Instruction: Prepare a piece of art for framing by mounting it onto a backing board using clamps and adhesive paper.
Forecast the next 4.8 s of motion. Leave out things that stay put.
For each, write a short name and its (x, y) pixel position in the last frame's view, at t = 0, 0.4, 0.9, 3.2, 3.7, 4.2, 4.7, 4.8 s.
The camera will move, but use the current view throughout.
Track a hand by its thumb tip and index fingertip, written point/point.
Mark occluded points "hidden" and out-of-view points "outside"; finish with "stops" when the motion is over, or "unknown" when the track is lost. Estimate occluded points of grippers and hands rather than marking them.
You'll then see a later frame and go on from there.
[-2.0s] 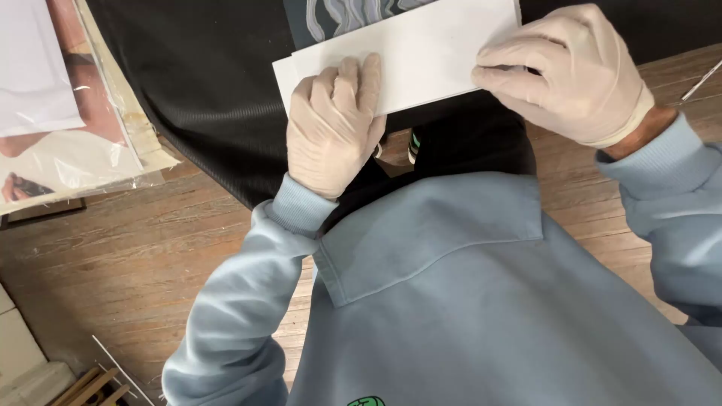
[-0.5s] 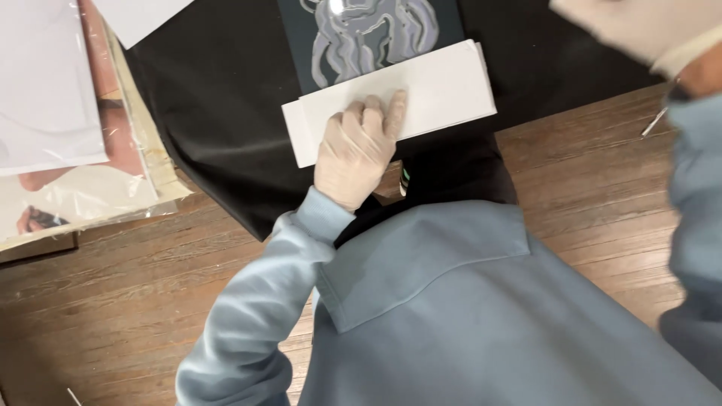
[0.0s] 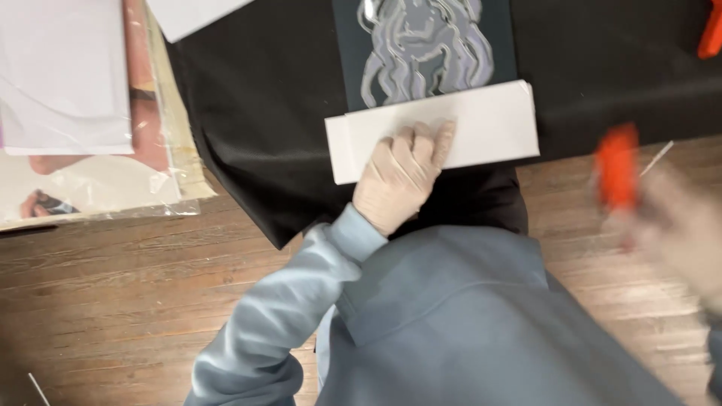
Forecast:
dark art print on white backing board: (424, 47) (440, 52) (438, 54) (439, 64) (428, 72) stops
white card strips: (438, 129) (453, 135) (453, 133) (456, 133) (444, 142) (439, 144) stops
orange spring clamp: (617, 169) (533, 293) (550, 212) (497, 194) stops
orange spring clamp: (712, 32) (712, 32) (712, 32) (616, 259) (425, 236) (397, 213) (389, 208) (389, 206)
left hand: (417, 152)/(444, 114) (433, 158)/(458, 121) (431, 155)/(461, 116) (449, 180)/(432, 133) (417, 150)/(425, 137) stops
right hand: (608, 220)/(612, 177) (528, 317)/(545, 277) (532, 244)/(521, 242) (595, 307)/(586, 285) (429, 256)/(427, 259) (404, 233)/(405, 238) (389, 219)/(400, 230) (387, 221)/(396, 227)

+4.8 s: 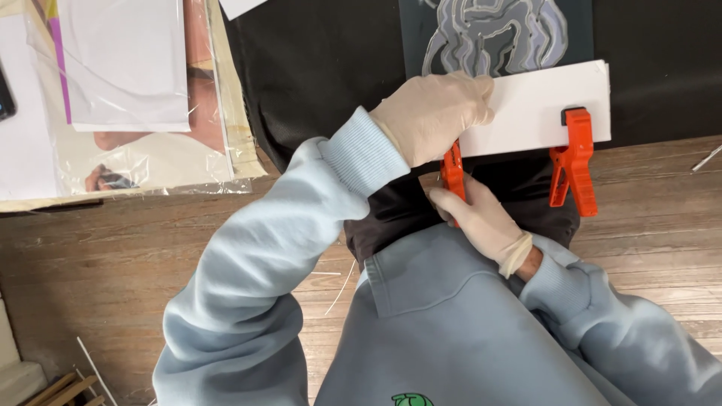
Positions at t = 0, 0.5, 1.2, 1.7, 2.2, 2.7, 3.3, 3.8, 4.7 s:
dark art print on white backing board: (496, 34) (493, 26) (498, 4) (486, 18) (489, 28) (491, 25) (486, 23) outside outside
white card strips: (501, 114) (498, 120) (498, 122) (488, 133) (493, 141) (499, 135) (484, 141) (484, 122) (454, 126)
orange spring clamp: (574, 160) (574, 160) (574, 160) (574, 160) (574, 160) (574, 160) (574, 160) (591, 160) (595, 172)
orange spring clamp: (452, 171) (459, 188) (459, 188) (459, 188) (459, 188) (459, 188) (459, 188) (444, 178) (415, 193)
left hand: (472, 121)/(484, 109) (452, 130)/(476, 124) (458, 138)/(478, 126) (468, 140)/(476, 131) (487, 125)/(486, 119) (486, 122)/(493, 111) (424, 36)/outside outside outside
right hand: (434, 193)/(440, 202) (588, 231)/(564, 235) (588, 141)/(565, 143) (577, 135)/(568, 136) (587, 139)/(573, 144) (583, 139)/(558, 140) (580, 136)/(567, 138) (596, 113)/(583, 112) (573, 114)/(558, 87)

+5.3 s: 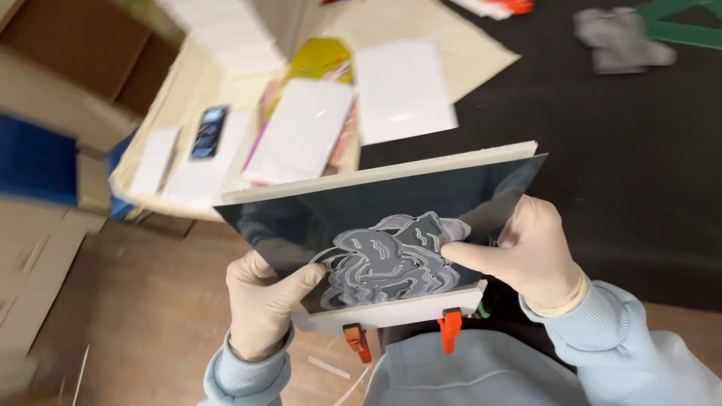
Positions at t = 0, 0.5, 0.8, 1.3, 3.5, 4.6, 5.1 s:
dark art print on white backing board: (389, 242) (273, 384) outside outside outside outside (399, 227)
white card strips: (395, 314) (279, 352) (222, 371) (230, 380) (256, 378) (250, 371) (332, 287)
orange spring clamp: (450, 329) (329, 332) (283, 334) (289, 350) (301, 323) (312, 361) (346, 349)
orange spring clamp: (358, 343) (261, 358) (215, 370) (225, 387) (222, 375) (234, 383) (280, 291)
left hand: (321, 268)/(313, 263) outside/(225, 394) outside outside outside outside (354, 201)/(362, 188)
right hand: (455, 256)/(459, 224) (324, 367)/(320, 349) (273, 396)/(272, 384) (265, 401)/(251, 384) outside/(386, 399) (313, 367)/(309, 349) (458, 281)/(460, 264)

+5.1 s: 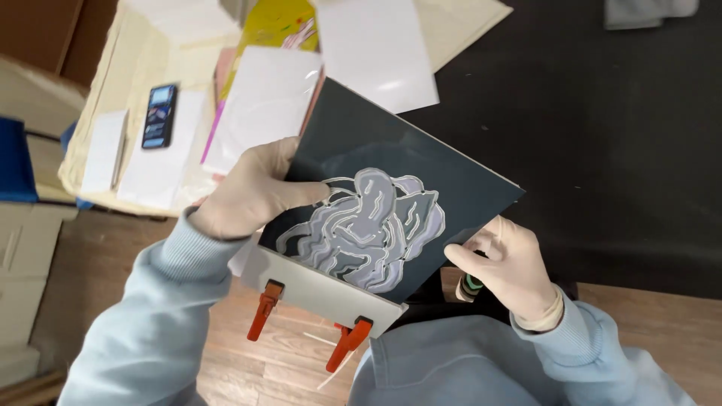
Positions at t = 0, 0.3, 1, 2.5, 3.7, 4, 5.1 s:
dark art print on white backing board: (378, 212) (434, 157) (516, 101) (520, 105) (549, 71) (533, 51) (470, 116)
white card strips: (318, 295) (383, 227) (514, 168) (525, 166) (573, 112) (544, 86) (484, 137)
orange spring clamp: (349, 343) (374, 316) (560, 282) (578, 266) stops
orange spring clamp: (264, 310) (311, 255) (462, 239) (479, 186) stops
glossy white adhesive sheet: (378, 51) (378, 51) (378, 51) (378, 51) (379, 33) outside (517, 67)
left hand: (320, 197)/(326, 176) (404, 120)/(412, 103) (477, 85)/(468, 80) (490, 97)/(498, 93) (357, 17)/(329, 14) outside (500, 70)/(491, 83)
right hand: (451, 254)/(451, 235) (511, 195)/(511, 185) (583, 75)/(597, 56) (573, 78)/(571, 70) (577, 71)/(560, 39) (555, 54)/(544, 27) (535, 82)/(544, 84)

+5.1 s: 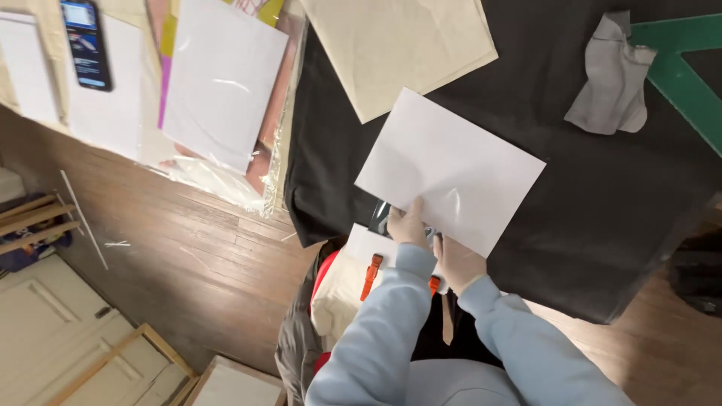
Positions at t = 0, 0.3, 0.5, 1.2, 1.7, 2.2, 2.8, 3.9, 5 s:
glossy white adhesive sheet: (451, 171) (452, 179) (446, 171) (434, 167) (428, 176) (429, 172) (414, 172) (417, 171) (420, 168)
grey cloth: (613, 77) (613, 77) (613, 77) (613, 77) (613, 77) (525, 120) (469, 157) (431, 159) (489, 184)
left hand: (418, 200)/(410, 198) (417, 203)/(409, 204) (413, 200)/(407, 204) (400, 210)/(383, 214) (423, 225)/(418, 201) (416, 224)/(416, 201) (412, 224)/(413, 197) (413, 224)/(413, 196) (416, 220)/(416, 193)
right hand: (433, 240)/(442, 239) (431, 246)/(441, 235) (432, 249)/(440, 229) (438, 235)/(430, 214) (498, 165)/(503, 150) (510, 156)/(499, 142) (447, 180)/(429, 170) (417, 185)/(398, 170) (470, 197)/(445, 189)

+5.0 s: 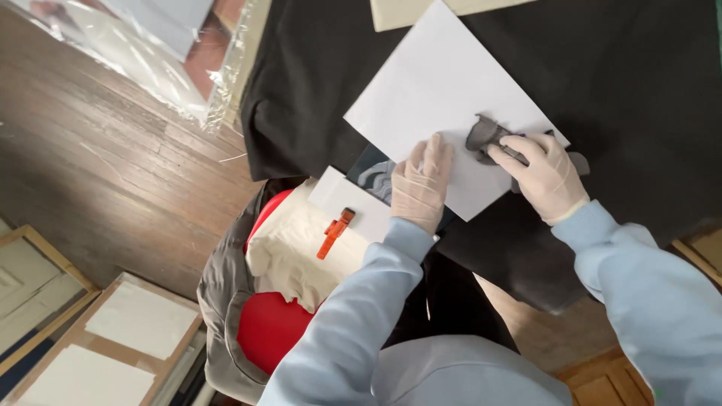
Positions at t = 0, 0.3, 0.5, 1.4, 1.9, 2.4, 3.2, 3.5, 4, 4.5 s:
glossy white adhesive sheet: (453, 109) (453, 109) (461, 109) (453, 116) (454, 116) (450, 112) (462, 114) (473, 105) (485, 111) (462, 144)
grey cloth: (494, 140) (430, 81) (498, 141) (481, 136) (483, 125) (452, 111) (542, 228) (519, 202) (535, 198) (557, 239)
left hand: (436, 176)/(447, 143) (429, 175)/(444, 140) (437, 178)/(453, 142) (427, 181)/(444, 145) (426, 180)/(443, 143) (426, 178)/(443, 143) (424, 174)/(456, 141) (425, 173)/(453, 140) (433, 174)/(454, 151) (444, 180)/(452, 178)
right hand: (515, 162)/(487, 146) (462, 120)/(436, 98) (513, 158)/(487, 141) (499, 159)/(475, 140) (501, 149)/(475, 130) (475, 142)/(452, 120) (557, 210)/(550, 202) (538, 184)/(557, 164) (548, 182)/(555, 174) (539, 216)/(541, 207)

